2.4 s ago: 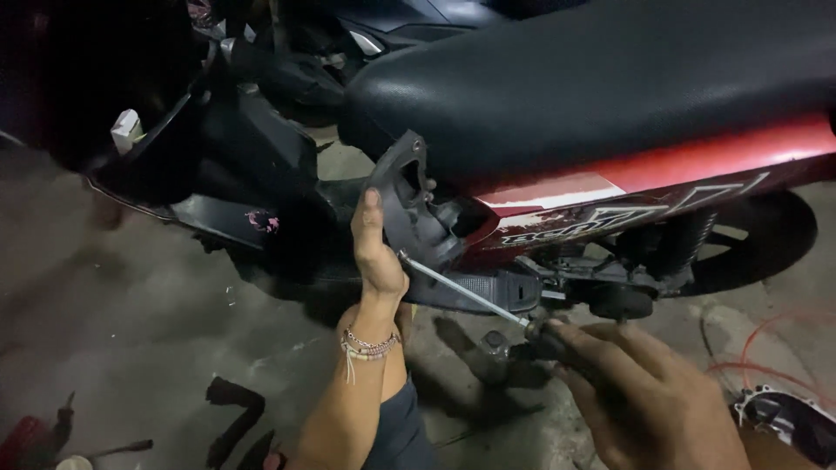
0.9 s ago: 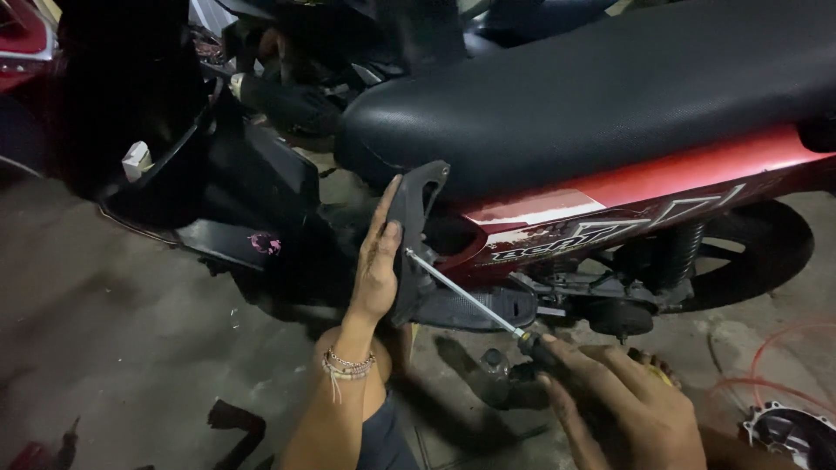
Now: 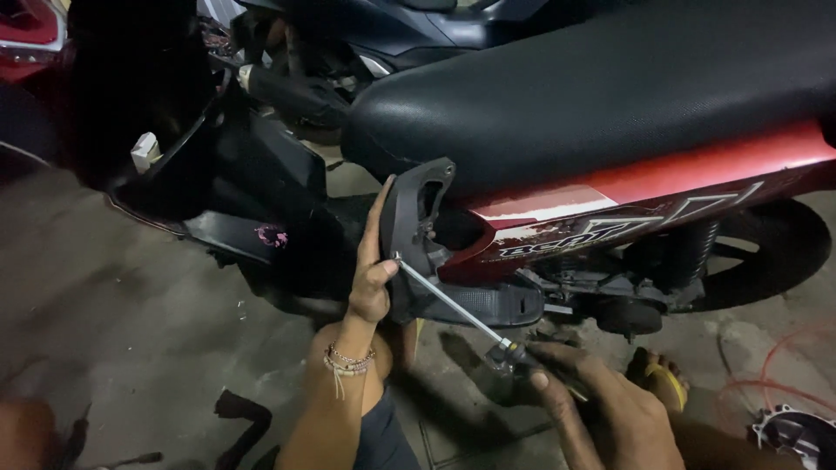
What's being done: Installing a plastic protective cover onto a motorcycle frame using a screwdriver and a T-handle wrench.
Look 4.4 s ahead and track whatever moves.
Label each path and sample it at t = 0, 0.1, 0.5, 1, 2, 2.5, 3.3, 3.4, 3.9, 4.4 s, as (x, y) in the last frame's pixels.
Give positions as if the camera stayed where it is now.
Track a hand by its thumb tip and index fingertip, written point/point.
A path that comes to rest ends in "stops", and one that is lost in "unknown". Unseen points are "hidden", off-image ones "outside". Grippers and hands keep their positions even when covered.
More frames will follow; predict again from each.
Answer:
black plastic protective cover: (408, 232) (410, 235) (411, 233) (409, 231) (398, 226) (400, 226) (391, 222) (392, 221) (397, 226) (390, 220)
left hand: (399, 275)/(393, 182) (399, 276)/(393, 183) (408, 271)/(401, 188) (411, 268)/(399, 188) (394, 261)/(385, 191) (396, 261)/(385, 193) (370, 233)/(372, 187) (370, 227)/(371, 185) (383, 233)/(381, 195) (378, 234)/(373, 195)
right hand: (541, 390)/(536, 360) (544, 388)/(538, 361) (544, 381)/(540, 351) (542, 383)/(542, 351) (550, 387)/(541, 343) (532, 398)/(535, 350) (523, 398)/(533, 338) (526, 394)/(537, 343) (527, 393)/(536, 349) (527, 384)/(542, 337)

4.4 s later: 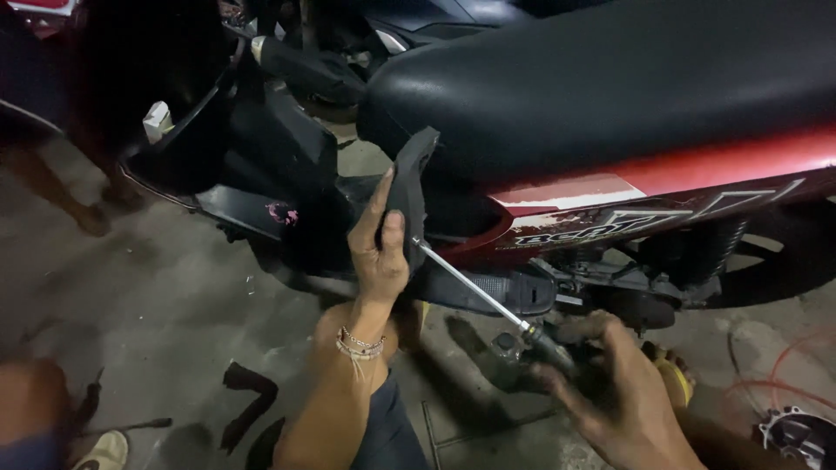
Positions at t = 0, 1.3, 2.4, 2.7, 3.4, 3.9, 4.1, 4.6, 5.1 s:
black plastic protective cover: (411, 204) (412, 207) (415, 216) (401, 221) stops
long screwdriver with black handle: (504, 312) (501, 306) (490, 315) (475, 329) (482, 346) (480, 334) (482, 336) (486, 345) (484, 336)
left hand: (398, 217)/(395, 176) (401, 210)/(395, 172) (390, 229)/(390, 157) (373, 228)/(383, 181) (370, 232)/(379, 191) (348, 226)/(363, 208) (349, 224)/(365, 211) (358, 251)/(373, 236) (357, 221)/(371, 204)
right hand: (544, 379)/(563, 333) (559, 336)/(552, 348) (540, 383)/(539, 332) (512, 391)/(515, 343) (519, 398)/(512, 378) (526, 408)/(519, 359) (530, 400)/(520, 353) (532, 410)/(527, 360) (530, 399)/(524, 357)

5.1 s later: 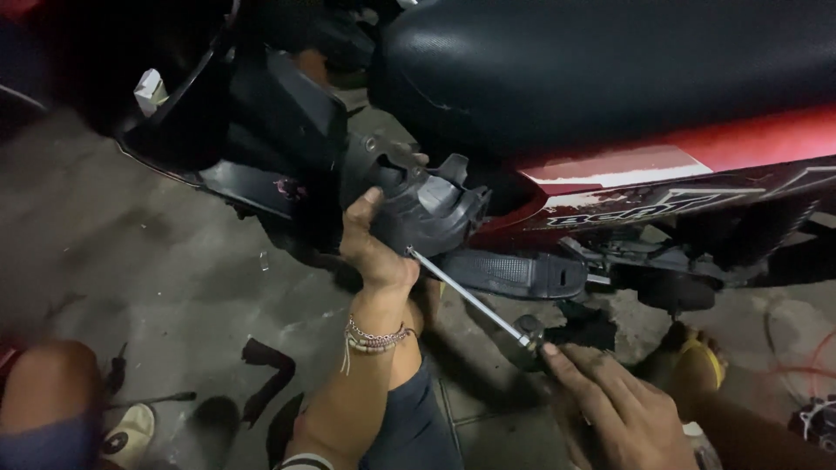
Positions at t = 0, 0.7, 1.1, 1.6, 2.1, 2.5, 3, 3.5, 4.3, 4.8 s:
black plastic protective cover: (413, 200) (422, 204) (428, 194) (419, 196) (427, 193) (411, 187) (428, 197) (444, 195) (434, 217) (434, 223)
long screwdriver with black handle: (507, 326) (509, 331) (497, 341) (510, 324) (510, 331) (491, 320) (503, 321) (518, 317) (528, 345) (549, 354)
left hand: (367, 200)/(383, 180) (377, 202)/(403, 170) (370, 203)/(386, 183) (374, 195)/(397, 172) (386, 199)/(395, 175) (356, 189)/(376, 179) (364, 183)/(409, 146) (393, 185)/(427, 152) (421, 210)/(448, 163) (423, 201)/(448, 173)
right hand: (555, 394)/(552, 351) (552, 398)/(554, 355) (554, 377)/(521, 360) (560, 385)/(550, 345) (552, 401)/(552, 348) (540, 381)/(532, 336) (539, 384)/(549, 341) (567, 337)/(547, 330) (567, 396)/(556, 359) (595, 426)/(586, 367)

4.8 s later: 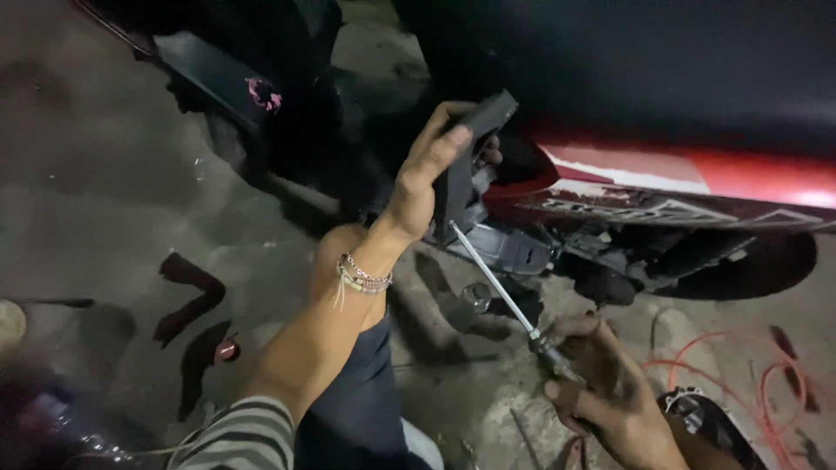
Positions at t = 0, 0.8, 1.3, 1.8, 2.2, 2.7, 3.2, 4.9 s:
black plastic protective cover: (461, 167) (476, 189) (479, 193) (494, 195) (497, 195) (487, 218) (557, 291) hidden
long screwdriver with black handle: (522, 320) (540, 329) (534, 318) (548, 324) (551, 326) (560, 358) (699, 244) outside
left hand: (462, 138)/(487, 116) (488, 156)/(505, 150) (497, 155)/(514, 141) (507, 167)/(525, 149) (514, 157)/(532, 151) (502, 186)/(532, 163) (613, 207)/(628, 209) unknown
right hand: (552, 390)/(554, 337) (580, 364)/(561, 331) (568, 378)/(563, 340) (581, 378)/(581, 328) (571, 376)/(575, 346) (608, 398)/(586, 362) (637, 280)/(659, 246) outside

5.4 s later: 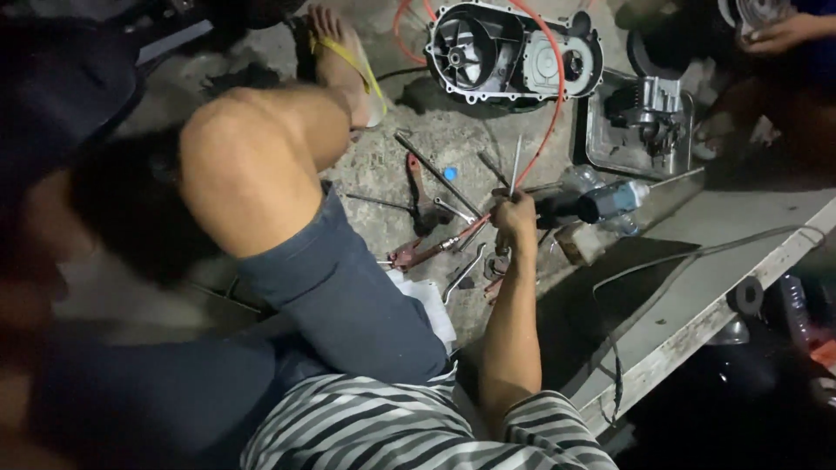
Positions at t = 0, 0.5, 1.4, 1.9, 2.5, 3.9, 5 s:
black plastic protective cover: hidden (83, 112) outside outside outside (68, 103) (119, 180)
long screwdriver with black handle: (512, 193) (459, 173) hidden hidden hidden (265, 55) (183, 44)
right hand: (501, 199)/(497, 195) (458, 174)/(458, 165) (537, 153)/(546, 143) (551, 91)/(558, 58) outside (233, 123)/(235, 104) (112, 90)/(106, 55)

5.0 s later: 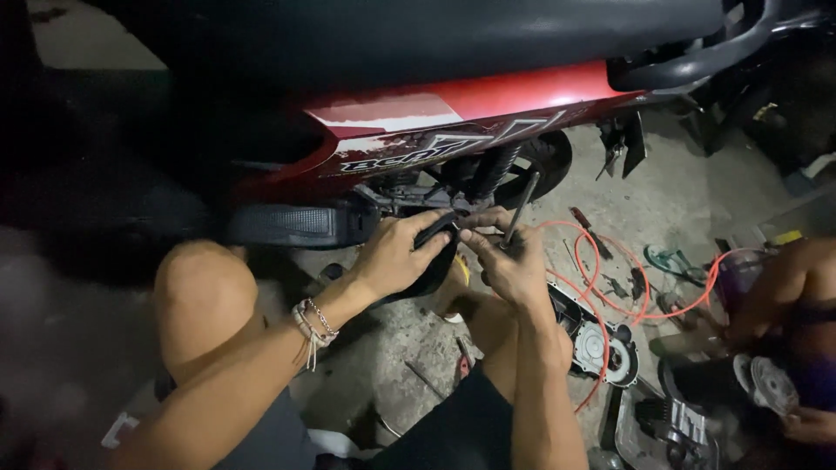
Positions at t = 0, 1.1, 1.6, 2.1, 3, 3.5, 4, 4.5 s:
black plastic protective cover: (428, 261) (453, 249) (459, 248) (442, 259) (449, 299) (448, 301) (439, 305) (428, 292)
long screwdriver with black handle: (511, 228) (562, 252) (571, 239) (552, 217) (506, 209) (501, 210) (509, 217) (505, 223)
left hand: (446, 235)/(449, 218) (458, 272)/(457, 230) (466, 270)/(470, 217) (457, 261)/(461, 204) (446, 254)/(455, 204) (446, 255)/(455, 206) (461, 254)/(463, 202) (445, 230)/(444, 211)
right hand: (464, 228)/(467, 216) (486, 241)/(497, 217) (516, 226)/(512, 204) (508, 211)/(501, 196) (476, 206)/(472, 200) (472, 207)/(466, 200) (483, 206)/(476, 197) (482, 205)/(479, 195)

